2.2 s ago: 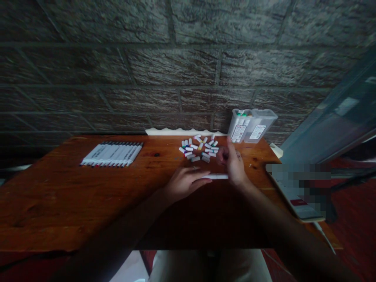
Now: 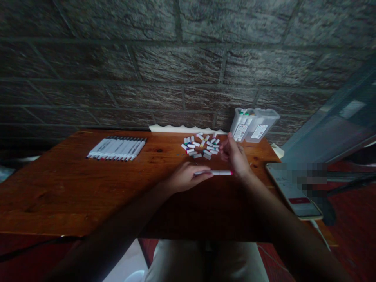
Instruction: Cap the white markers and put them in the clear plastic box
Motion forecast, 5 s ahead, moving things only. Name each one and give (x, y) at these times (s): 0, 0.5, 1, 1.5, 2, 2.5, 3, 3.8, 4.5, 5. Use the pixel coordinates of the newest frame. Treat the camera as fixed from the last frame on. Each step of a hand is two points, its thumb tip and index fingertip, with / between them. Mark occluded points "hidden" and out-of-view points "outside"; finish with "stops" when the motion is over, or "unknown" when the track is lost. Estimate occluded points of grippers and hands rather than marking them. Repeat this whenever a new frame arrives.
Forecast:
white marker with pink tip: (210, 172) (212, 175) (206, 168) (198, 155) (197, 156) (198, 157) (198, 158) (208, 168) stops
white marker cap with pink end: (227, 172) (226, 174) (231, 168) (225, 169) (225, 153) (219, 147) (214, 154) (224, 167) (222, 170) (223, 167)
left hand: (211, 176)/(213, 174) (211, 179)/(214, 174) (210, 171)/(212, 165) (199, 160)/(200, 156) (199, 159)/(202, 156) (200, 161)/(203, 157) (201, 163)/(204, 156) (209, 172)/(210, 169) (209, 176)/(205, 175) (211, 173)/(209, 172)
right hand: (231, 134)/(221, 149) (236, 137)/(227, 158) (244, 128)/(239, 145) (224, 154)/(225, 154) (221, 154)/(218, 150) (218, 150)/(221, 146) (216, 153)/(217, 154) (225, 137)/(220, 154) (227, 139)/(223, 162) (235, 135)/(225, 156)

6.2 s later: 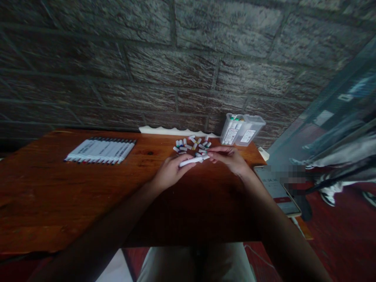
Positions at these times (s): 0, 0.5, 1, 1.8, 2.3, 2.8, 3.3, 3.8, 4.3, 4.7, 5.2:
white marker with pink tip: (190, 161) (190, 163) (199, 171) (201, 178) (192, 158) (193, 157) (197, 155) (195, 152) (189, 155) (225, 136) (244, 110)
white marker cap with pink end: (206, 157) (205, 160) (209, 166) (215, 177) (206, 152) (211, 148) (216, 146) (215, 146) (178, 145) (236, 122) (251, 98)
left hand: (193, 166)/(194, 160) (194, 167)/(195, 161) (202, 175)/(202, 173) (204, 182)/(202, 178) (191, 162)/(194, 157) (192, 163)/(193, 156) (192, 161)/(193, 156) (189, 159)/(189, 152) (186, 154)/(184, 151) (186, 153)/(189, 147) (185, 153)/(189, 152)

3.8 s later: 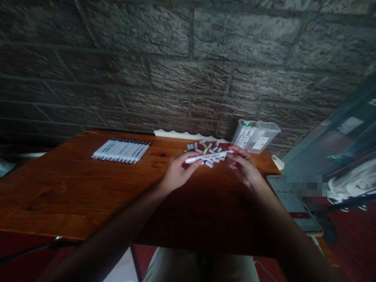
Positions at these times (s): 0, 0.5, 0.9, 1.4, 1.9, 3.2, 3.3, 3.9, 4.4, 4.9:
white marker with pink tip: (207, 157) (201, 159) (238, 142) (258, 116) (253, 126) (247, 137) (247, 137) (247, 138) hidden hidden
white marker cap with pink end: (227, 152) (191, 149) (249, 129) (265, 106) (258, 114) (252, 128) (251, 129) (251, 125) stops
left hand: (200, 163)/(200, 156) (198, 158)/(196, 155) (198, 158)/(201, 151) stops
right hand: (229, 156)/(229, 150) (210, 172)/(209, 171) (232, 143)/(228, 139) (255, 109)/(256, 112) (252, 116)/(254, 115) (251, 131)/(247, 129) (251, 132)/(247, 128) (245, 133)/(243, 123) (244, 132)/(243, 124) (260, 130)/(259, 116)

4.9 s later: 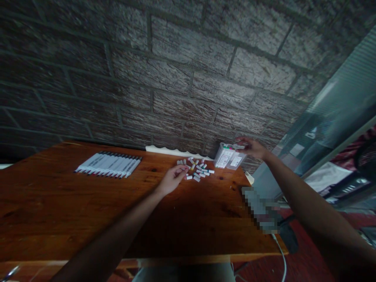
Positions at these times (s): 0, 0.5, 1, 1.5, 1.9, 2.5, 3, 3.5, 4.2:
white marker with yellow tip: hidden hidden hidden hidden hidden hidden hidden (163, 167) (181, 172)
left hand: (188, 171)/(189, 170) (189, 172)/(189, 171) (190, 172)/(190, 172) (189, 173)/(189, 173) (189, 173)/(190, 173) (183, 169)/(184, 168) (147, 165)/(141, 163) (165, 167)/(165, 166) (180, 167)/(182, 162)
right hand: (236, 152)/(235, 141) (242, 156)/(240, 151) (231, 154)/(232, 146) (228, 156)/(224, 144) (228, 155)/(225, 144) (229, 152)/(228, 149) (210, 169)/(208, 174) (205, 173)/(204, 174) (198, 180)/(197, 178)

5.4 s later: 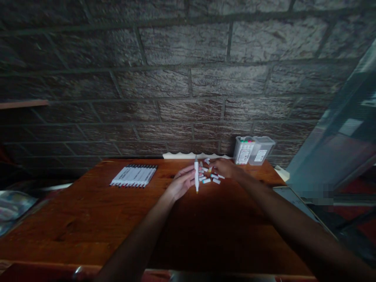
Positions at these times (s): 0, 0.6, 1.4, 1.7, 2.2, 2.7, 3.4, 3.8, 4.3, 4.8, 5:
white marker with yellow tip: (197, 175) (197, 174) (201, 179) (205, 188) (207, 191) (205, 194) (206, 194) (207, 194) (206, 191) stops
white marker cap with yellow end: hidden (211, 166) (220, 166) (224, 162) (221, 166) (219, 168) (219, 169) (218, 168) (215, 171) stops
left hand: (196, 172)/(198, 165) (195, 172)/(198, 165) (200, 175)/(202, 170) (205, 183)/(209, 179) (207, 187)/(212, 182) (207, 188)/(212, 184) (208, 187)/(214, 185) (209, 188)/(213, 184) (210, 185)/(212, 181) (210, 185)/(213, 181) (209, 186)/(214, 179)
right hand: (214, 169)/(209, 170) (212, 168)/(209, 168) (220, 170)/(220, 165) (226, 165)/(225, 159) (224, 166)/(221, 160) (223, 167)/(221, 165) (221, 167)/(221, 167) (223, 167)/(221, 163) (220, 171)/(216, 165) (218, 173)/(215, 166) (218, 174)/(216, 167)

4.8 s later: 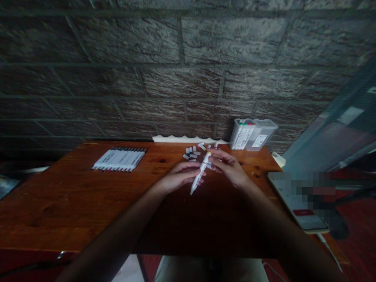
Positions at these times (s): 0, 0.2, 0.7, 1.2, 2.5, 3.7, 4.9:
white marker with yellow tip: (198, 177) (199, 178) (198, 177) (197, 176) (203, 170) (205, 170) (207, 170)
white marker cap with yellow end: (207, 157) (207, 158) (207, 157) (207, 159) (210, 153) (210, 151) (213, 151)
left hand: (200, 173)/(205, 168) (200, 173)/(206, 165) (200, 172)/(206, 165) (202, 172)/(205, 166) (204, 175)/(209, 174) (205, 177)/(211, 176) (207, 180)/(209, 178)

